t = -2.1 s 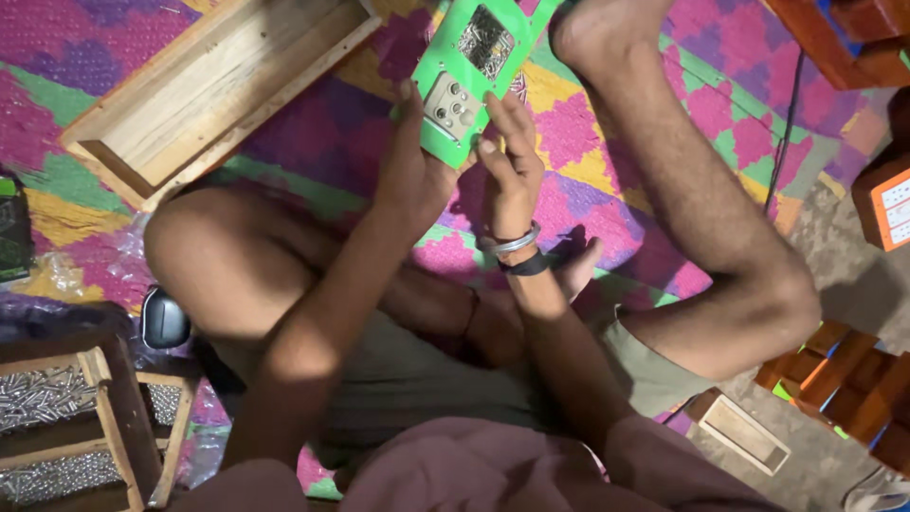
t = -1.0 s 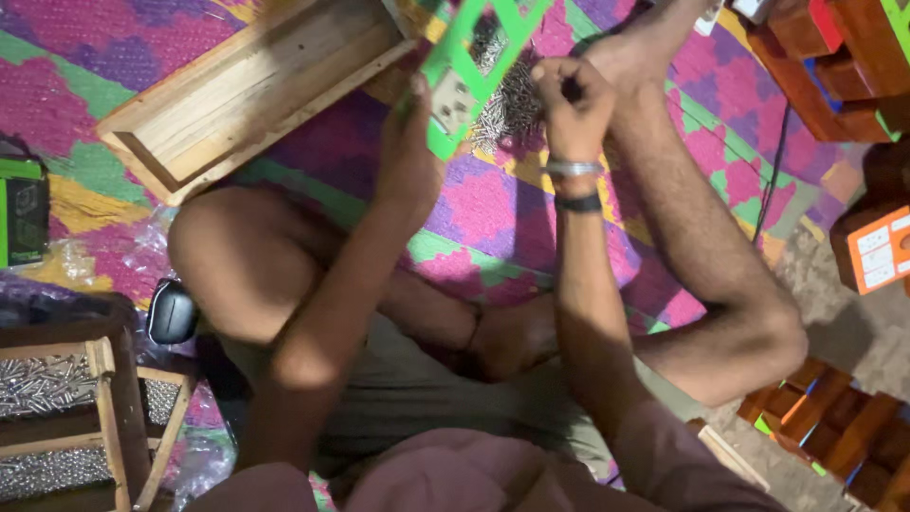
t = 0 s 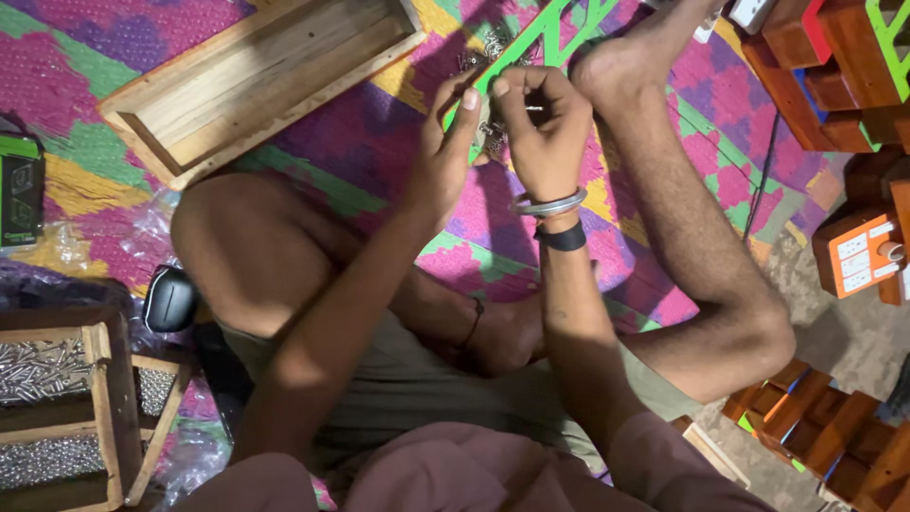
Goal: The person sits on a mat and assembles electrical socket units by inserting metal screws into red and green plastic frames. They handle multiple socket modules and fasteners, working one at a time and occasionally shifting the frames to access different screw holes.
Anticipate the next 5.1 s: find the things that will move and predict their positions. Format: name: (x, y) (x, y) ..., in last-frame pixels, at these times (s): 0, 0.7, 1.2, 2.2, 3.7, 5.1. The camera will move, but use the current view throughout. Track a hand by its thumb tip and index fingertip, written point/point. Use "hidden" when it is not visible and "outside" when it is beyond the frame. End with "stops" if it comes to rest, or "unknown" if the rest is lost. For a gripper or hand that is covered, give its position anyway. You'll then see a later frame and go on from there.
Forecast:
green plastic faceplate frame: (540, 31) (554, 35) (556, 49) (568, 52) (425, 36) (431, 22)
white socket module: (492, 114) (505, 114) (505, 122) (502, 117) (426, 30) (422, 38)
left hand: (470, 96)/(484, 74) (483, 110)/(494, 85) (490, 113)/(503, 90) (456, 92)/(508, 94) (410, 78)/(374, 53) (416, 73)/(387, 49)
right hand: (504, 85)/(507, 86) (529, 82)/(543, 90) (531, 90)/(546, 95) (578, 91)/(572, 84) (560, 85)/(557, 83) (511, 43)/(509, 34)

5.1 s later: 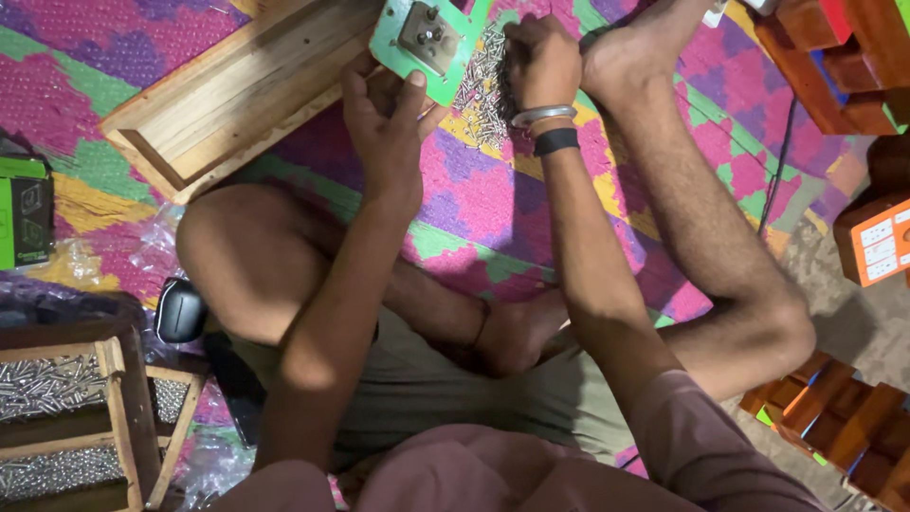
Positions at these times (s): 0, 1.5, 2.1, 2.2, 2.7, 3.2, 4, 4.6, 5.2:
green plastic faceplate frame: (438, 21) (443, 24) (439, 27) (440, 24) (427, 25) (445, 7) (455, 17) outside (470, 3)
small metal screw: hidden hidden hidden hidden hidden (528, 46) (432, 65) (433, 73) (437, 82)
left hand: (423, 72)/(394, 49) (431, 82)/(396, 57) (432, 82)/(398, 62) (426, 83)/(388, 59) (420, 81)/(388, 63) (424, 85)/(382, 51) (445, 101)/(418, 64) (447, 105)/(418, 65) (451, 111)/(424, 75)
right hand: (517, 40)/(515, 31) (467, 127)/(472, 100) (471, 148)/(464, 108) (488, 126)/(487, 98) (516, 54)/(514, 43) (528, 37)/(526, 36) (440, 68)/(443, 48) (437, 78)/(443, 64) (444, 85)/(447, 64)

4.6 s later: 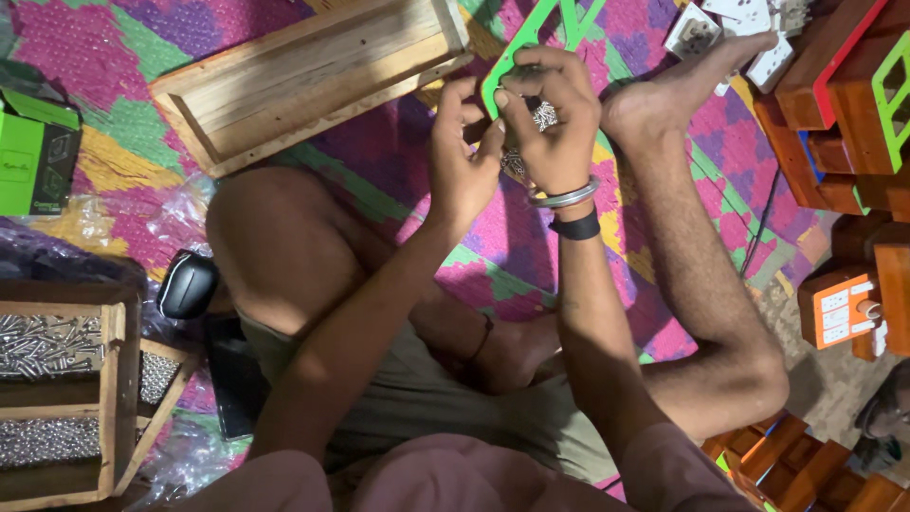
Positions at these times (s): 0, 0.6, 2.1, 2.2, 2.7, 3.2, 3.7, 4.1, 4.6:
green plastic faceplate frame: (543, 26) (541, 36) (600, 61) (596, 62) (613, 68) (670, 97) (597, 114) (580, 59) (592, 37)
white socket module: hidden hidden hidden hidden hidden (576, 129) (505, 160) (491, 134) (485, 127)
left hand: (500, 123)/(482, 83) (503, 130)/(486, 92) (530, 158)/(527, 127) (530, 156)/(525, 125) (539, 159)/(535, 122) (532, 173)/(565, 152) (516, 177)/(513, 79) (518, 147)/(478, 49) (509, 129)/(476, 37)
right hand: (502, 97)/(511, 85) (505, 105)/(513, 86) (549, 113)/(558, 117) (552, 122)/(557, 115) (562, 112)/(579, 114) (666, 108)/(666, 97) (590, 163)/(565, 156) (594, 146)/(577, 141) (698, 60)/(708, 35)

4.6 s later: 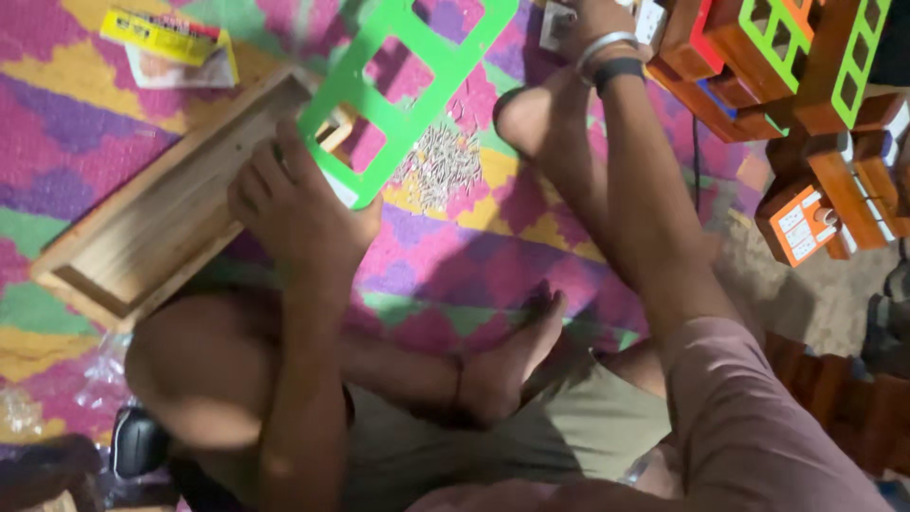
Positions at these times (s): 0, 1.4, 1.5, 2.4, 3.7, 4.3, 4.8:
green plastic faceplate frame: (405, 68) (448, 142) (453, 138) (426, 139) (447, 167) (449, 161) (449, 158)
white socket module: (338, 188) hidden hidden (375, 203) (408, 220) stops
white switch module: (562, 26) (497, 184) (471, 176) (395, 163) (429, 187) (427, 178) (428, 176)
small metal screw: hidden hidden hidden (484, 210) (455, 198) (455, 192) (446, 184)
left hand: (369, 177)/(282, 112) (399, 212)/(367, 132) (418, 212)/(392, 139) (405, 205)/(346, 139) (418, 223)/(388, 155) (419, 223)/(386, 152) (423, 217)/(382, 153)
right hand: (558, 33)/(558, 5) (511, 178)/(512, 153) (491, 177)/(499, 161) (487, 207)/(496, 203) (462, 200)/(465, 198) (463, 191)/(465, 191) (472, 182)/(495, 170)

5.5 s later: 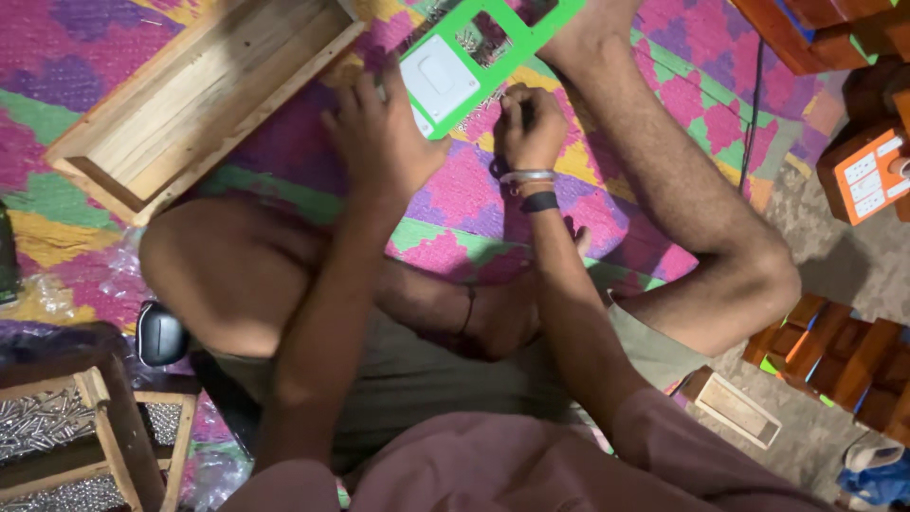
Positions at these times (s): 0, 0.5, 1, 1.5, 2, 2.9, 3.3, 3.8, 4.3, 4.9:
green plastic faceplate frame: (464, 54) (477, 67) (483, 75) (443, 28) (448, 39) (489, 81) (485, 69) (442, 24) (454, 45) (451, 46)
white socket module: (419, 121) (414, 116) (408, 111) (402, 106) (407, 109) hidden hidden (388, 84) (400, 97) (399, 98)
white switch module: (438, 78) (454, 80) (461, 85) (417, 55) (421, 64) (461, 96) (464, 86) (415, 48) (428, 61) (428, 60)
small metal screw: (471, 84) (484, 98) (470, 80) (454, 60) (457, 71) hidden hidden hidden hidden hidden
small metal screw: (503, 97) (473, 121) (455, 131) (422, 101) (425, 106) hidden hidden hidden hidden hidden
left hand: (442, 132)/(390, 51) (437, 128)/(403, 47) (434, 135)/(415, 53) (429, 108)/(362, 25) (431, 115)/(367, 32) (434, 134)/(424, 50) (435, 119)/(425, 31) (417, 97)/(359, 1) (421, 109)/(381, 23) (417, 113)/(381, 25)
right hand: (510, 102)/(516, 102) (493, 135)/(490, 125) (463, 132)/(467, 127) (495, 111)/(496, 117) (505, 78)/(511, 81) (494, 59)/(495, 60) (473, 51)/(490, 54) (497, 100)/(522, 90) (483, 105)/(491, 91) (472, 91)/(485, 81)

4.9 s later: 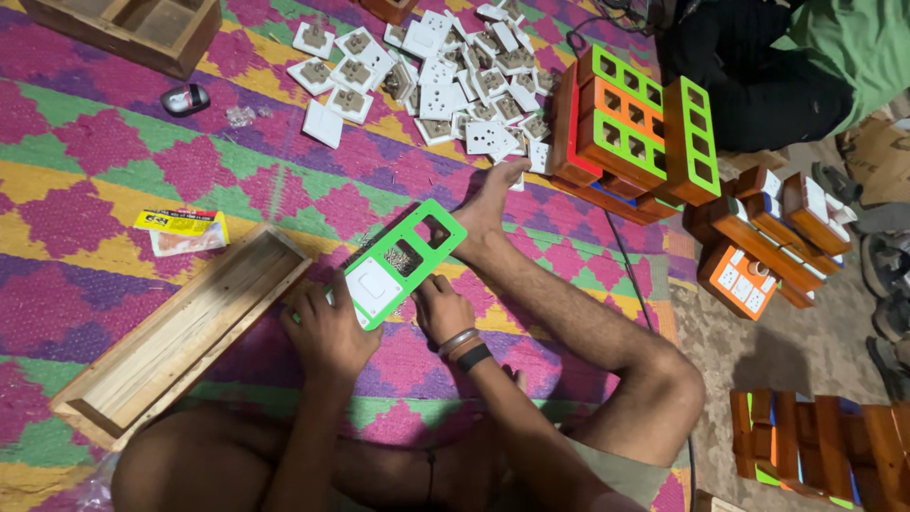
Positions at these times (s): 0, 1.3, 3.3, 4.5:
green plastic faceplate frame: (387, 273) (411, 277) (422, 303) (306, 296)
white socket module: (357, 316) hidden hidden (317, 346)
white switch module: (373, 286) (391, 292) (410, 324) (308, 298)
left hand: (374, 322)/(335, 275) (389, 317)/(353, 270) (426, 377)/(427, 307) (280, 339)/(303, 289)
right hand: (414, 295)/(422, 286) (389, 273)/(387, 270) (437, 289)/(440, 308) (398, 328)/(395, 312)

